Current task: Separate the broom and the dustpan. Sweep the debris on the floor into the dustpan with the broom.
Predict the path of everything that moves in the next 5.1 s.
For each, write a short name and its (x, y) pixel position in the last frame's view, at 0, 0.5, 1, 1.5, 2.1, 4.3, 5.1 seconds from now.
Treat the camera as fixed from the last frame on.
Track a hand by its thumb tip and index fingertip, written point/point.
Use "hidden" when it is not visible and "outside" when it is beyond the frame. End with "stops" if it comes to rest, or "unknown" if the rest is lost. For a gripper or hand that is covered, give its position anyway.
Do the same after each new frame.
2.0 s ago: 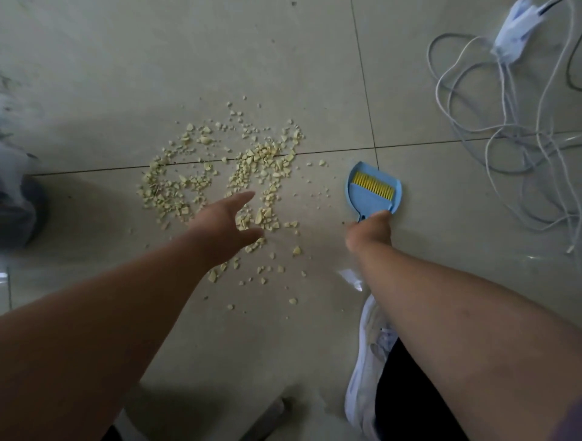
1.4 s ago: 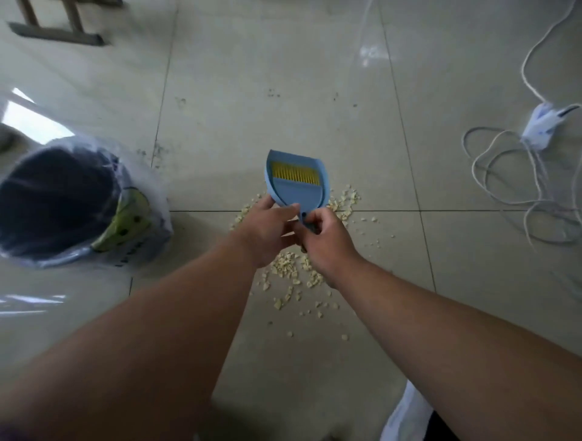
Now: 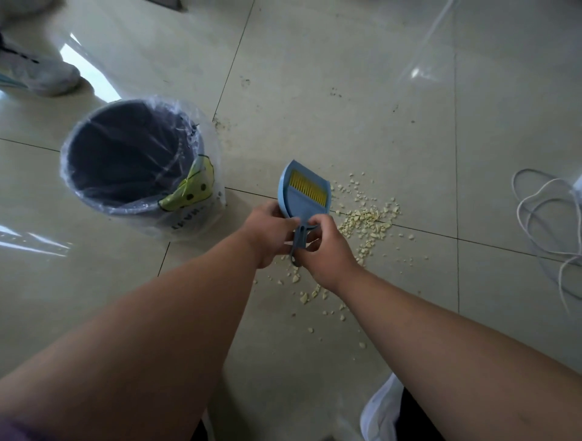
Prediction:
small blue dustpan: (303, 192) (301, 196) (300, 207) (269, 213) (217, 253) (212, 254) (240, 246)
small blue hand broom with yellow bristles: (306, 195) (302, 200) (306, 211) (329, 223) (283, 262) (265, 242) (312, 240)
left hand: (299, 222)/(298, 213) (300, 221)/(297, 213) (304, 231)/(299, 223) (260, 221)/(256, 217) (203, 271)/(195, 258) (189, 263)/(182, 263) (215, 258)/(207, 253)
right hand: (292, 251)/(304, 225) (293, 260)/(302, 229) (298, 264)/(305, 238) (345, 240)/(340, 240) (299, 273)/(309, 280) (282, 234)/(287, 239) (332, 239)/(332, 240)

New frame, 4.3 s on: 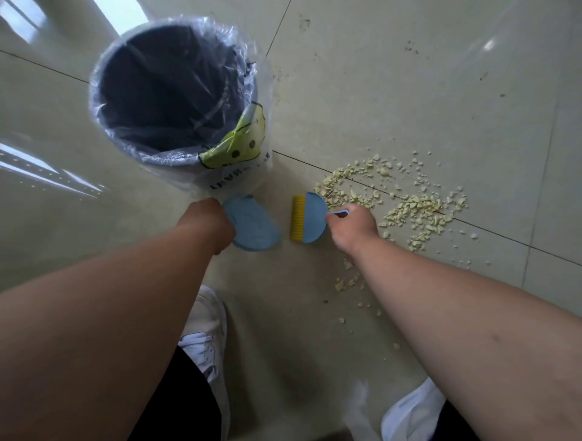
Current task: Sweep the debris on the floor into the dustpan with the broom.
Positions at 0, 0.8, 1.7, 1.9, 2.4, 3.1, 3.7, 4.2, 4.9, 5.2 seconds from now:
small blue dustpan: (251, 225) (278, 220) (290, 209) (293, 209) (313, 195) (325, 171) (316, 176) (332, 178) (377, 124) (390, 110)
small blue hand broom with yellow bristles: (309, 218) (360, 224) (353, 182) (374, 192) (386, 182) (444, 130) (395, 164) (397, 184) (485, 109) (489, 102)
pale yellow flake debris: (400, 209) (400, 209) (384, 227) (386, 230) (390, 228) (392, 215) (386, 220) (386, 226) (391, 221) (391, 221)
left hand: (223, 230)/(215, 228) (250, 228)/(241, 220) (254, 219)/(255, 225) (258, 217)/(260, 223) (275, 205)/(275, 217) (290, 177)/(287, 189) (283, 182)/(277, 192) (296, 182)/(294, 195) (340, 121)/(340, 131) (361, 114)/(366, 115)
right hand: (328, 212)/(333, 218) (384, 226)/(384, 227) (375, 178)/(378, 188) (396, 193)/(399, 203) (410, 190)/(411, 193) (456, 139)/(458, 141) (405, 179)/(403, 169) (413, 189)/(409, 184) (501, 115)/(496, 110) (502, 112)/(498, 104)

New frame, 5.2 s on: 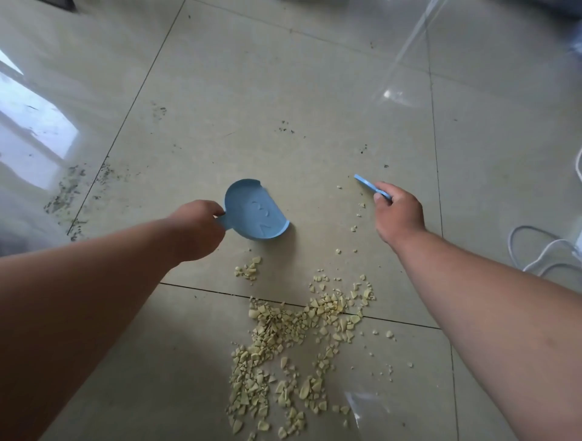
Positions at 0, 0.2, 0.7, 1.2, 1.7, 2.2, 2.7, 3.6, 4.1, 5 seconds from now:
small blue dustpan: (255, 211) (269, 205) (279, 229) (266, 260) (192, 302) (190, 288) (161, 300) (223, 293) (262, 236) (202, 303)
small blue hand broom with yellow bristles: (366, 184) (362, 182) (346, 231) (323, 284) (325, 282) (317, 236) (243, 257) (315, 274) (410, 226) (292, 327)
pale yellow flake debris: (286, 338) (286, 338) (286, 338) (281, 348) (281, 349) (281, 349) (281, 349) (281, 349) (281, 349) (271, 361)
left hand: (218, 221)/(226, 220) (231, 219)/(241, 217) (220, 230)/(246, 234) (197, 265)/(231, 261) (118, 341)/(144, 322) (130, 325)/(144, 312) (110, 339)/(115, 318) (173, 295)/(179, 287) (222, 225)/(227, 222) (158, 305)/(156, 303)
right hand: (381, 194)/(376, 184) (377, 193)/(372, 182) (356, 253)/(347, 236) (336, 312)/(324, 290) (344, 298)/(339, 280) (325, 246)/(323, 234) (251, 269)/(248, 253) (336, 299)/(328, 277) (420, 240)/(412, 234) (299, 348)/(291, 321)

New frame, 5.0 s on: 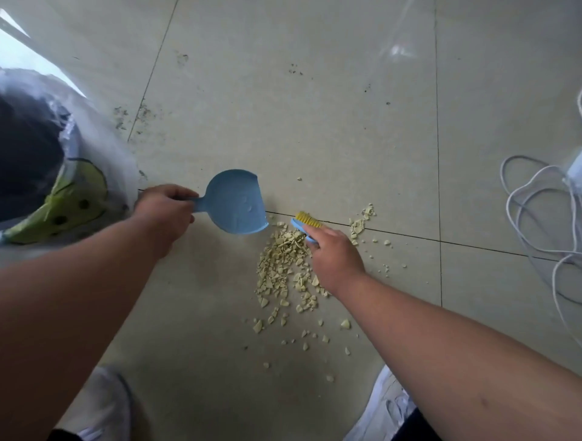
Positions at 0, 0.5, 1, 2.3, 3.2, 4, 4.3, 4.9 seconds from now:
small blue dustpan: (236, 202) (207, 220) (210, 218) (291, 178) (241, 186) (255, 192) (250, 189) (247, 195)
small blue hand broom with yellow bristles: (306, 225) (315, 187) (274, 192) (384, 211) (347, 197) (282, 233) (323, 206) (282, 221)
pale yellow flake debris: (289, 262) (290, 270) (290, 270) (296, 269) (291, 267) (275, 269) (287, 269) (278, 269)
left hand: (203, 201)/(201, 199) (164, 230)/(168, 226) (171, 224)/(173, 219) (252, 176)/(264, 168) (204, 193)/(209, 181) (216, 198)/(223, 191) (210, 192)/(218, 188) (207, 200)/(215, 193)
right hand: (312, 239)/(305, 223) (329, 195)/(328, 185) (286, 200)/(281, 186) (388, 221)/(388, 209) (358, 210)/(357, 200) (291, 249)/(288, 232) (335, 215)/(334, 205) (291, 230)/(289, 217)

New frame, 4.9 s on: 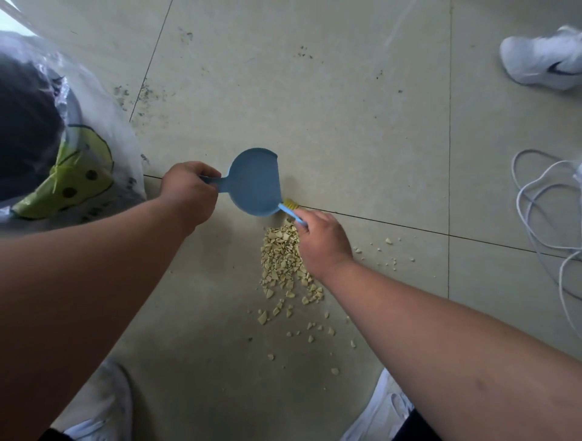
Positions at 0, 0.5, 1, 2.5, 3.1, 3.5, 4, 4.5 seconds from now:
small blue dustpan: (255, 182) (257, 194) (277, 196) (253, 253) (257, 284) (247, 278) (238, 268) (247, 265)
small blue hand broom with yellow bristles: (290, 210) (375, 210) (398, 243) (346, 289) (398, 345) (344, 334) (332, 294) (347, 378)
pale yellow flake debris: (285, 259) (298, 263) (298, 263) (304, 273) (302, 278) (298, 276) (293, 273) (298, 272)
left hand: (212, 186)/(221, 179) (218, 199)/(223, 187) (235, 197)/(244, 189) (211, 237)/(210, 241) (215, 271)/(219, 270) (205, 276)/(211, 275) (188, 272)/(208, 257) (192, 271)/(214, 253)
right hand: (299, 220)/(297, 206) (388, 220)/(385, 213) (401, 253)/(398, 249) (360, 280)/(358, 288) (416, 339)/(413, 349) (343, 331)/(343, 342) (347, 292)/(340, 299) (346, 383)/(345, 397)

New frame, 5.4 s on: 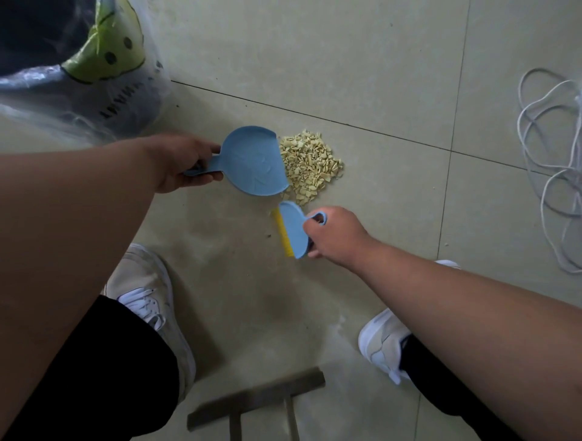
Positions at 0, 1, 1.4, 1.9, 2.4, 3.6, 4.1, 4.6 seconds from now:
small blue dustpan: (254, 161) (248, 138) (245, 134) (227, 137) (230, 117) (217, 84) (224, 83) (210, 41)
small blue hand broom with yellow bristles: (291, 229) (281, 215) (245, 275) (299, 200) (304, 221) (252, 162) (266, 165) (245, 142)
pale yellow flake debris: (308, 166) (308, 162) (307, 168) (303, 157) (302, 150) stops
left hand: (204, 164)/(225, 152) (206, 142)/(213, 136) (195, 151)/(210, 134) (175, 154)/(193, 135) (182, 144)/(193, 125) (168, 108)/(182, 91) (177, 110)/(194, 96) (176, 73)/(193, 75)
right hand: (309, 225)/(305, 233) (299, 203)/(301, 212) (257, 263)/(261, 271) (315, 185)/(318, 196) (319, 209)/(320, 214) (272, 163)/(270, 164) (289, 168)/(288, 169) (264, 143)/(263, 144)

